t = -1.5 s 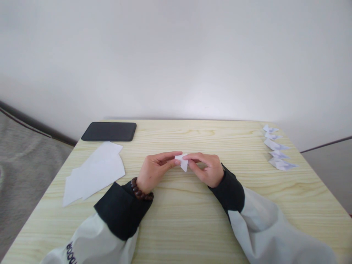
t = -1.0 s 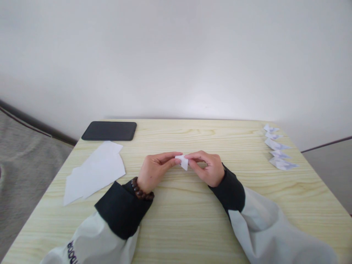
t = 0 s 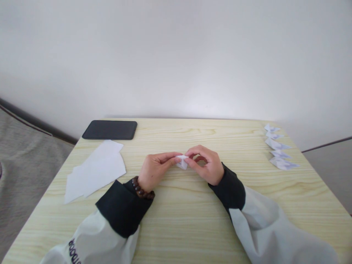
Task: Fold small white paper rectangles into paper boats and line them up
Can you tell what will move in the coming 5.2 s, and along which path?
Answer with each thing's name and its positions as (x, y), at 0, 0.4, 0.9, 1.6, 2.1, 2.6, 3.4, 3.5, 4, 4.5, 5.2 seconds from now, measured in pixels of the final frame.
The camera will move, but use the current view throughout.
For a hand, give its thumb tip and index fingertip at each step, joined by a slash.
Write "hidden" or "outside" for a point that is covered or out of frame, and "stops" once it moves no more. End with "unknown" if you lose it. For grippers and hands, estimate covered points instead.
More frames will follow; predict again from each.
left hand: (181, 159)/(182, 155) (182, 158)/(183, 157) (184, 160)/(182, 153) (184, 159)/(182, 158) (183, 159)/(181, 160) (185, 163)/(183, 159) (187, 165)/(180, 165) (187, 166)/(180, 165) (187, 168)/(184, 162) (186, 164)/(182, 160) (185, 161)/(180, 158)
right hand: (187, 161)/(186, 159) (188, 159)/(187, 160) (189, 157)/(189, 157) (188, 157)/(188, 159) (187, 161)/(188, 163) (187, 159)/(188, 161) (187, 161)/(186, 167) (187, 162)/(187, 167) (189, 156)/(188, 165) (187, 158)/(186, 160) (186, 158)/(187, 161)

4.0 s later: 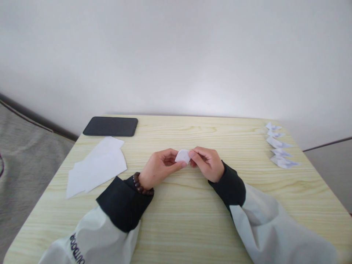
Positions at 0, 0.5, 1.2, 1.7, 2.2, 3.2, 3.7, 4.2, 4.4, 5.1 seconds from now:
small folded white paper: (183, 156) (181, 154) (182, 156) (181, 158) (181, 159) (184, 162) (183, 164) (180, 164) (181, 163) (183, 159)
left hand: (187, 165)/(184, 159) (186, 161)/(182, 157) (185, 158)/(180, 156) (187, 164)/(185, 158) (188, 165)/(185, 160) (185, 159)/(186, 161) (184, 158)/(183, 160) (184, 156)/(182, 159) (183, 155)/(182, 155) (182, 164)/(183, 160)
right hand: (190, 153)/(189, 162) (188, 155)/(187, 157) (187, 155)/(188, 158) (187, 156)/(186, 163) (186, 157)/(187, 164) (186, 157)/(187, 164) (185, 159)/(186, 164) (184, 161)/(184, 165) (186, 158)/(186, 164) (185, 161)/(185, 155)

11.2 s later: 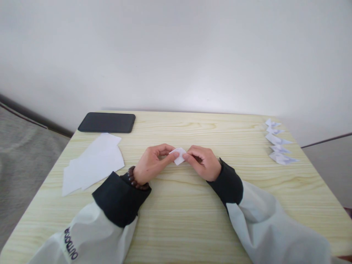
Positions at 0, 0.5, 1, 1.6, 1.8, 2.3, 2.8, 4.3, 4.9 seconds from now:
left hand: (180, 154)/(180, 155) (180, 155)/(179, 154) (182, 158)/(179, 150) (180, 154)/(180, 155) (179, 155)/(178, 156) (179, 155)/(180, 157) (180, 155)/(179, 160) (180, 160)/(178, 164) (182, 160)/(180, 165)
right hand: (184, 156)/(187, 164) (184, 157)/(186, 163) (186, 154)/(187, 161) (186, 156)/(188, 162) (186, 157)/(189, 164) (185, 159)/(189, 165) (186, 158)/(187, 166) (184, 160)/(186, 166) (185, 163)/(187, 167)

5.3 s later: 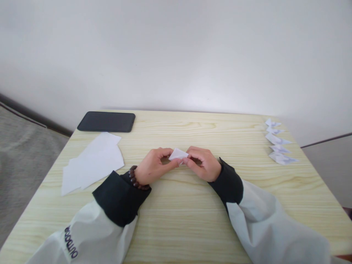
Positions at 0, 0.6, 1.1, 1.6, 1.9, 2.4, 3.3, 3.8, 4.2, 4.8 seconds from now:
left hand: (182, 161)/(180, 163) (183, 162)/(177, 169) (180, 158)/(174, 172) (178, 153)/(173, 171) (179, 155)/(174, 171) (177, 151)/(179, 154) (176, 154)/(177, 153) (176, 154)/(176, 156) (176, 153)/(177, 153) (178, 152)/(176, 153)
right hand: (184, 161)/(189, 167) (184, 159)/(188, 166) (185, 157)/(189, 165) (187, 156)/(188, 166) (186, 156)/(191, 167) (186, 153)/(187, 154) (186, 153)/(183, 153) (184, 151)/(184, 155) stops

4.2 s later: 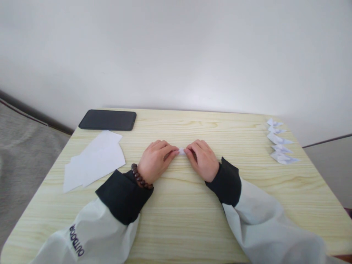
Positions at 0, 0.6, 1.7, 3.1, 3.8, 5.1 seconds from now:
left hand: (178, 152)/(178, 151) (179, 150)/(178, 152) (179, 153)/(180, 151) (179, 155)/(180, 154) (179, 152)/(180, 149) (183, 157)/(179, 157)
right hand: (185, 149)/(186, 154) (186, 149)/(186, 154) (185, 153)/(183, 150) (189, 154)/(187, 155) (191, 150)/(191, 152) (185, 161)/(185, 165)

